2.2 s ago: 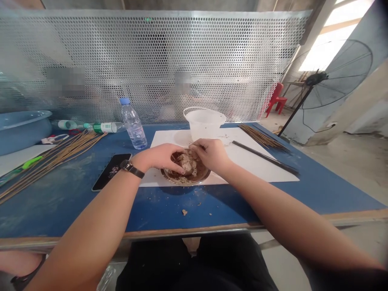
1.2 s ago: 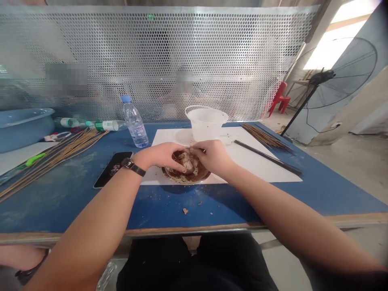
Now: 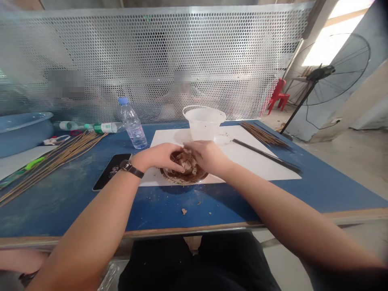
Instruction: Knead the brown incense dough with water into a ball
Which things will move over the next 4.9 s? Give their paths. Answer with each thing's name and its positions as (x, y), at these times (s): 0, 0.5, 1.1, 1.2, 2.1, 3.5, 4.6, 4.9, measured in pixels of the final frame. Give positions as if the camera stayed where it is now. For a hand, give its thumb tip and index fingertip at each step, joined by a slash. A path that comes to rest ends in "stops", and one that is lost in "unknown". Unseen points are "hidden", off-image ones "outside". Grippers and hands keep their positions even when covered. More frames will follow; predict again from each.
brown incense dough: (186, 162) (179, 164) (181, 161) (180, 162) (183, 166) (180, 164) (175, 162) (180, 162)
left hand: (185, 171)/(187, 159) (177, 173)/(189, 159) (181, 171)/(191, 147) (179, 171)/(192, 150) (177, 175)/(185, 162) (183, 177)/(195, 157) (175, 173)/(186, 162) (181, 172)/(186, 158)

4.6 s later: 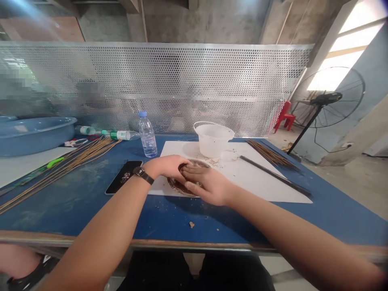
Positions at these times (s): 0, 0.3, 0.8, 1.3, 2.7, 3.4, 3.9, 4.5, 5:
brown incense dough: (185, 173) (190, 173) (189, 173) (188, 172) (193, 174) (187, 178) (192, 178) (188, 173) (190, 174)
left hand: (185, 184)/(195, 174) (190, 183)/(195, 170) (188, 184)/(198, 166) (190, 188)/(200, 168) (190, 184)/(203, 163) (186, 190)/(199, 171) (189, 188)/(204, 163) (187, 171)/(185, 173) (190, 182)/(191, 172)
right hand: (188, 184)/(185, 185) (195, 168)/(201, 181) (196, 177)/(185, 170) (189, 185)/(181, 176) (201, 159)/(198, 175) (187, 194)/(183, 181) (194, 172)/(193, 181) (191, 170)/(192, 174) (197, 185)/(202, 183)

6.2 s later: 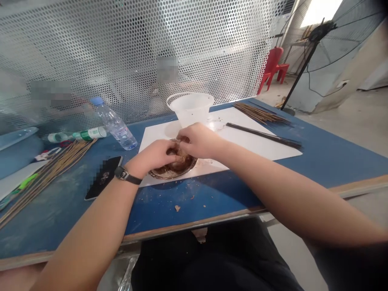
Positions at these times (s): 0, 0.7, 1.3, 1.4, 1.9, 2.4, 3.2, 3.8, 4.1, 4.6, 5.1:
brown incense dough: (179, 154) (179, 156) (178, 158) (177, 160) (173, 153) (159, 161) (170, 155) (167, 157) (167, 157) (169, 151) (163, 157)
right hand: (183, 144)/(182, 146) (180, 146)/(184, 150) (179, 140)/(187, 148) (178, 140)/(187, 148) (176, 137)/(184, 149) (149, 195)/(156, 160) (172, 138)/(178, 150) (169, 177)/(162, 155) (165, 162)/(166, 159) (169, 146)/(170, 147) (157, 195)/(163, 155)

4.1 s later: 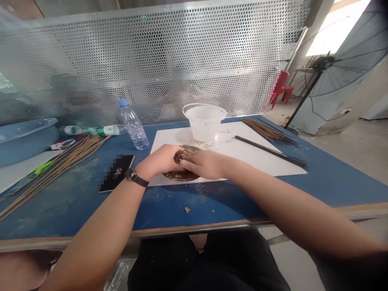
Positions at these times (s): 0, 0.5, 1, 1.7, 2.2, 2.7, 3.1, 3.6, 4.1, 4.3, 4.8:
brown incense dough: (181, 160) (184, 155) (178, 160) (179, 164) (174, 161) (176, 161) (180, 176) (183, 176) (183, 175) (178, 180) (182, 174)
shallow metal bowl: (184, 164) (184, 164) (184, 164) (184, 164) (184, 164) (181, 165) (182, 172) stops
left hand: (186, 168)/(187, 162) (189, 164)/(191, 147) (180, 168)/(186, 154) (185, 171)/(183, 165) (174, 168)/(181, 152) (177, 165)/(183, 156) (179, 153)/(184, 148) (185, 156)/(185, 156) (182, 157)/(184, 158) (182, 157)/(185, 155) (185, 156)/(185, 156)
right hand: (181, 165)/(179, 162) (186, 150)/(185, 151) (173, 194)/(177, 158) (176, 163)/(180, 168) (169, 199)/(177, 168) (171, 178)/(177, 173) (173, 204)/(182, 189) (178, 187)/(177, 175) (182, 180)/(178, 172) (172, 211)/(172, 180) (180, 181)/(176, 173)

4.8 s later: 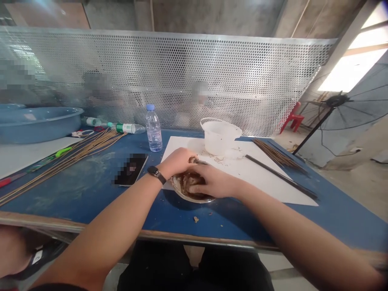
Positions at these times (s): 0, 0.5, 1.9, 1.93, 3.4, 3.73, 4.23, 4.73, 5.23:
brown incense dough: (194, 182) (197, 183) (201, 186) (200, 185) (196, 181) (194, 179) (198, 182) (195, 180) (196, 178)
right hand: (191, 188)/(188, 180) (201, 184)/(192, 173) (194, 205)/(203, 196) (192, 204)/(202, 194) (189, 182)/(198, 188) (190, 184)/(193, 179) (198, 184)/(192, 172) (186, 186)/(187, 174) (196, 183)/(197, 175)

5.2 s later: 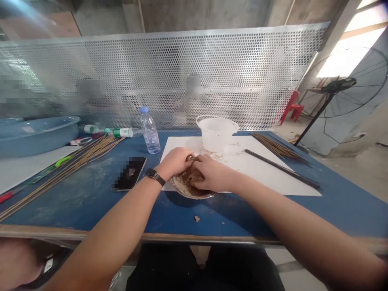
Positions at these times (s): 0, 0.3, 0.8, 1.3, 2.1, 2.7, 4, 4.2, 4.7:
brown incense dough: (195, 176) (193, 175) (195, 182) (196, 172) (195, 179) (199, 178) (203, 180) (201, 183) (192, 175)
right hand: (196, 182)/(196, 174) (194, 174)/(185, 166) (189, 200)/(190, 173) (190, 177)/(188, 168) (191, 187)/(198, 187) (197, 172)/(187, 172) (203, 189)/(197, 181) (197, 193)/(195, 185) (191, 181)/(191, 176)

